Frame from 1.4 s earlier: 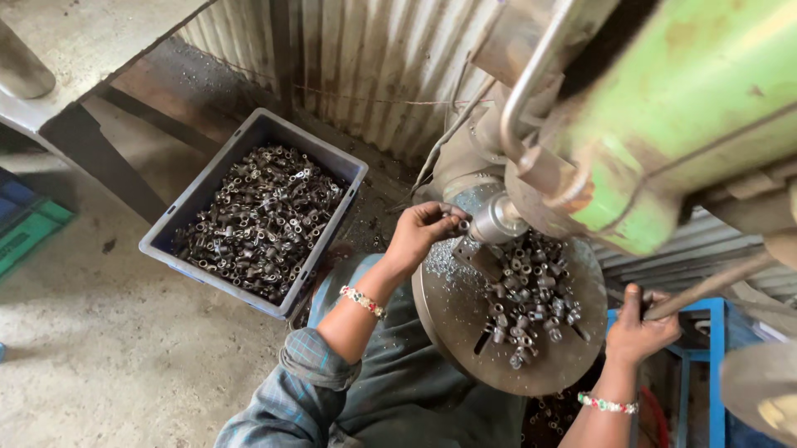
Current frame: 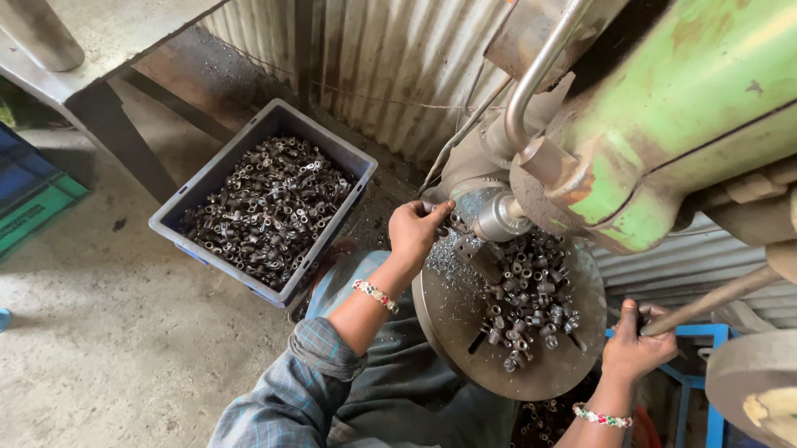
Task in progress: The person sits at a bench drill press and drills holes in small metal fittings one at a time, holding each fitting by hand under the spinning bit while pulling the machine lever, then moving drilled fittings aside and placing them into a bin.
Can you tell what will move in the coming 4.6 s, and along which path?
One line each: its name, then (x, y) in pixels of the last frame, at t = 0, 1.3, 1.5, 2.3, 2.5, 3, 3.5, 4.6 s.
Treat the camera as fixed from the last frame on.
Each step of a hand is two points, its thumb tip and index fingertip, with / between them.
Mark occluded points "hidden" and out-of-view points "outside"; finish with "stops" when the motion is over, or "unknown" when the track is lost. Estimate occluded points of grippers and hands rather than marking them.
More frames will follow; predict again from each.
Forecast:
drill press feed lever: (706, 302) (679, 338) (656, 334) (630, 328) (624, 326) (691, 310) (703, 318) (690, 304)
small metal fitting: (451, 220) (400, 185) hidden hidden hidden hidden hidden hidden
small metal fitting: hidden hidden hidden (474, 286) (460, 275) (445, 231) (460, 228) (444, 212)
left hand: (451, 206)/(442, 219) (383, 170)/(392, 180) (342, 189)/(342, 188) (465, 310)/(473, 295) (451, 296)/(445, 277) (433, 235)/(436, 224) (458, 219)/(465, 218) (439, 196)/(432, 209)
right hand: (628, 301)/(637, 312) (622, 321)/(631, 328) (611, 338)/(636, 331) (594, 308)/(626, 301) (599, 306)/(618, 318) (612, 310)/(643, 317) (626, 309)/(637, 317) (622, 305)/(622, 316)

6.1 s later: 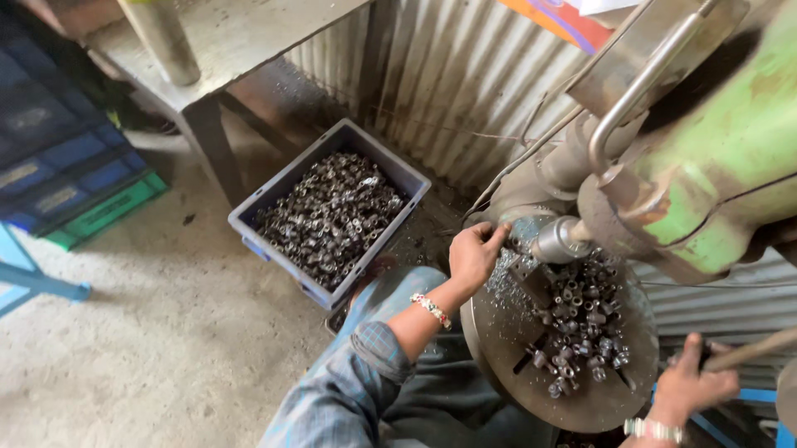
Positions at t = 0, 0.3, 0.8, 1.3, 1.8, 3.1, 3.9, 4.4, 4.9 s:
drill press feed lever: (751, 351) (713, 359) (691, 363) (721, 364) (771, 357) (790, 325) (698, 374) (763, 357) (775, 334)
small metal fitting: (512, 244) (493, 244) hidden hidden hidden hidden hidden hidden hidden
small metal fitting: hidden hidden hidden (538, 336) (494, 246) (514, 246) (502, 239) (506, 242) (513, 256)
left hand: (506, 227)/(492, 246) (482, 221)/(483, 236) (524, 330)/(523, 323) (526, 360)/(536, 348) (485, 249)/(486, 240) (513, 238)/(516, 235) (496, 220)/(485, 232) (511, 230)/(498, 240) (515, 243)/(512, 257)
right hand: (695, 322)/(698, 340) (678, 331)/(688, 346) (678, 338)/(688, 350) (678, 341)/(688, 351) (686, 344)/(695, 356) (723, 292)/(720, 306) (672, 344)/(682, 359) (676, 350)/(683, 366) (712, 294)/(720, 308)

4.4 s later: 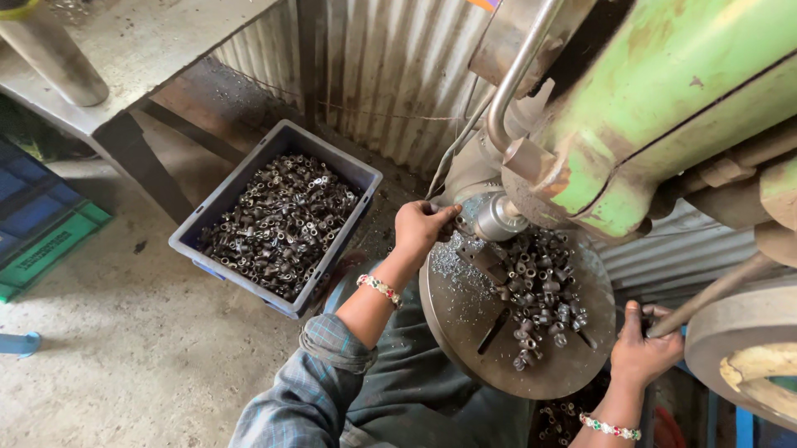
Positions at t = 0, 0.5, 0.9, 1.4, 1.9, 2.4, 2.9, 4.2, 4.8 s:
drill press feed lever: (706, 297) (712, 274) (719, 242) (722, 300) (657, 316) (639, 321) hidden hidden (720, 309)
small metal fitting: (458, 223) (466, 236) (470, 232) (466, 224) (460, 221) (454, 221) (355, 179) hidden hidden
small metal fitting: hidden hidden hidden hidden hidden hidden hidden (473, 304) (456, 231)
left hand: (461, 210)/(450, 222) (467, 223)/(466, 237) (471, 218)/(473, 230) (469, 210)/(471, 224) (454, 199)/(453, 213) (444, 202)/(441, 209) (330, 169)/(343, 172) (461, 319)/(462, 298) (446, 233)/(448, 224)
right hand: (631, 303)/(638, 317) (655, 245)/(663, 257) (673, 194)/(682, 204) (646, 324)/(663, 331) (624, 300)/(639, 315) (620, 305)/(626, 325) (609, 309)/(638, 304) (612, 314)/(641, 312) (637, 313)/(664, 321)

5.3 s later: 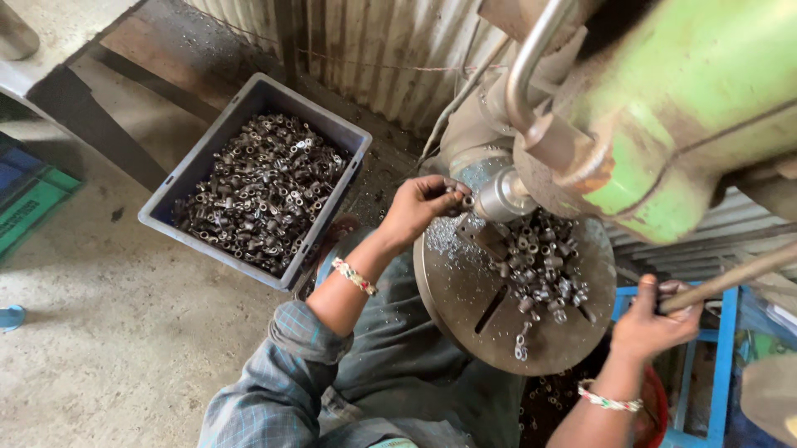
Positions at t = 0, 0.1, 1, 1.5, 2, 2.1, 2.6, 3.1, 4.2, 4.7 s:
drill press feed lever: (729, 280) (728, 277) (704, 269) (705, 256) (710, 265) (705, 256) (696, 258) hidden (618, 204) hidden
small metal fitting: (464, 200) (465, 203) (429, 174) (450, 189) (461, 204) (464, 205) (460, 191) (447, 229) hidden hidden
left hand: (459, 193)/(466, 191) (458, 197)/(462, 194) (423, 163)/(415, 178) (448, 175)/(434, 191) (462, 192)/(451, 204) (466, 193)/(455, 204) (450, 166)/(444, 181) (454, 225)/(454, 226) unknown
right hand: (648, 274)/(664, 284) (659, 260)/(671, 263) (652, 262)/(648, 271) (643, 259)/(648, 264) (663, 239)/(663, 249) (689, 205)/(687, 204) (662, 235)/(661, 240) (623, 267)/(644, 272) (589, 261)/(598, 265) (599, 265)/(620, 266)

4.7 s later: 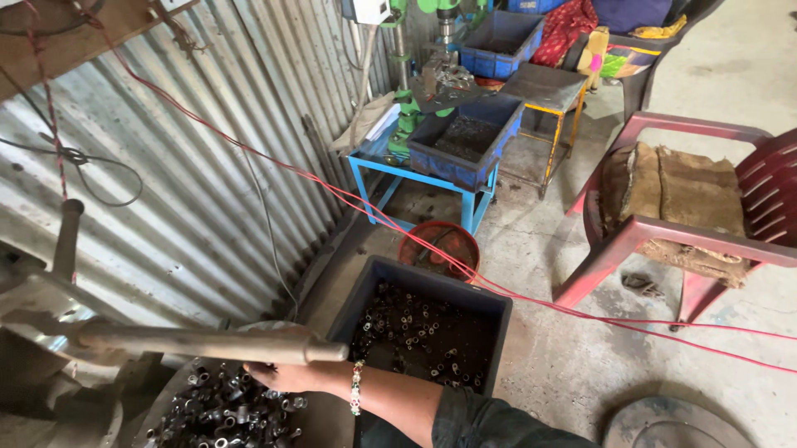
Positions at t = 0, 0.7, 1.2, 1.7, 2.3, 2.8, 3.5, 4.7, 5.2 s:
drill press feed lever: hidden hidden (256, 253) (277, 256) (252, 249) (232, 256) (268, 256) (276, 248) (287, 262)
right hand: (235, 366)/(238, 345) (267, 344)/(271, 336) (272, 316)/(277, 298) (281, 303)/(291, 287) (220, 276)/(235, 260) (204, 301)/(223, 280) (267, 303)/(274, 290) (275, 297)/(282, 289) (143, 278)/(156, 273)

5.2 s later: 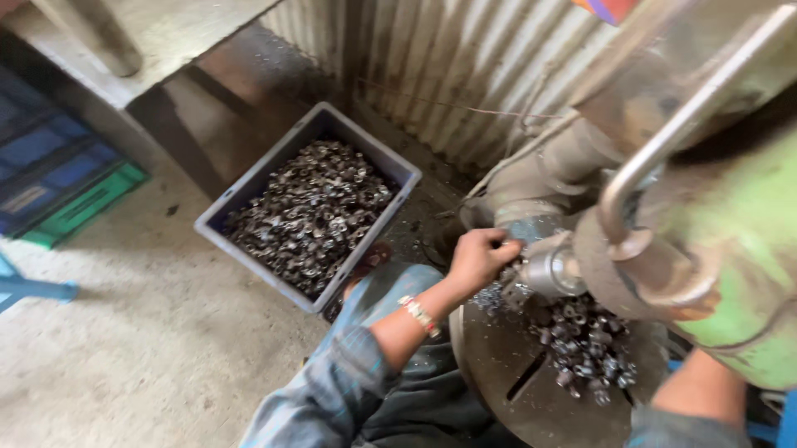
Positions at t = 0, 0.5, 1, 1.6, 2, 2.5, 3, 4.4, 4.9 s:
drill press feed lever: (762, 391) (730, 395) (718, 380) (704, 364) (749, 382) outside outside outside (762, 363)
small metal fitting: (517, 258) (401, 186) hidden hidden hidden hidden hidden hidden hidden
small metal fitting: hidden hidden hidden hidden (490, 298) (506, 256) (507, 263) (513, 250) (498, 251)
left hand: (516, 241)/(509, 247) (401, 192)/(421, 204) (524, 352)/(521, 336) (525, 356)/(523, 340) (498, 315)/(495, 291) (501, 248)/(502, 243) (495, 252)/(499, 250) (506, 242)/(505, 239) (496, 221)/(487, 228)
right hand: (755, 231)/(755, 239) (697, 362)/(703, 377) (683, 346)/(715, 347) (682, 350)/(698, 355) (692, 354)/(706, 371) (699, 356)/(714, 374) (702, 364)/(716, 383) (732, 321)/(734, 330) (698, 342)/(707, 353)

